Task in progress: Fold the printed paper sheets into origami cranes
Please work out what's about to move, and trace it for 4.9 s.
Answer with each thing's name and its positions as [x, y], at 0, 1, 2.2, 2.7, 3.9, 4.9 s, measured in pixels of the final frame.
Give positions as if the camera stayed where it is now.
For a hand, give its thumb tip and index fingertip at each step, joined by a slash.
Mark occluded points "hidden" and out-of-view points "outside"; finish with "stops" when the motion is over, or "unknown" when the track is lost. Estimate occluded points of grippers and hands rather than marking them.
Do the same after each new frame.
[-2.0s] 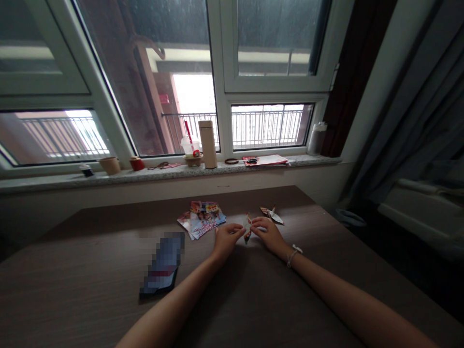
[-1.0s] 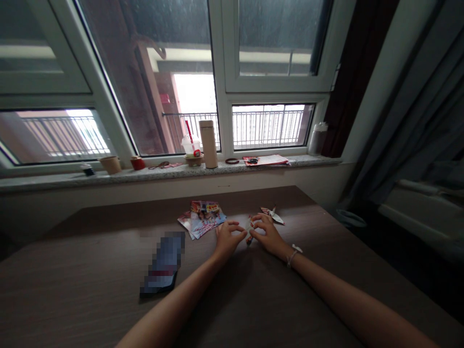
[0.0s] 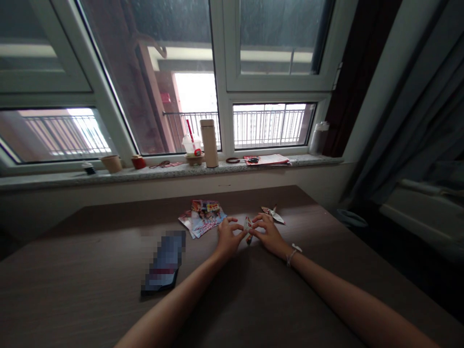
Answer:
right hand: [249, 231]/[250, 231] [252, 226]/[251, 227] [251, 227]/[249, 225] [250, 225]/[248, 221] [249, 226]/[247, 226] [250, 229]/[250, 229]

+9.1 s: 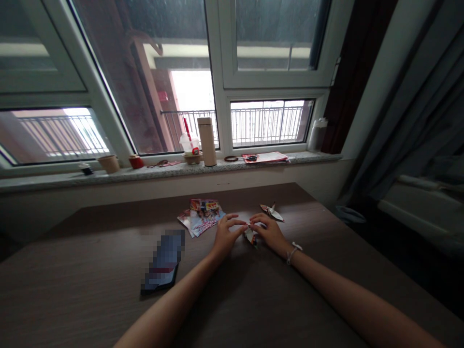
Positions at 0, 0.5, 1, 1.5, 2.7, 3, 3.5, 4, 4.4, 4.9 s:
left hand: [245, 226]/[246, 224] [245, 226]/[245, 226] [246, 226]/[246, 227] [244, 227]/[245, 228] [237, 225]/[240, 219] [240, 229]/[239, 232] stops
right hand: [249, 224]/[250, 226] [248, 225]/[249, 228] [247, 225]/[249, 228] [248, 226]/[249, 228] [252, 234]/[252, 235] [251, 234]/[252, 234] [249, 234]/[252, 236] [249, 233]/[250, 234] [249, 235]/[252, 237] [249, 230]/[252, 235]

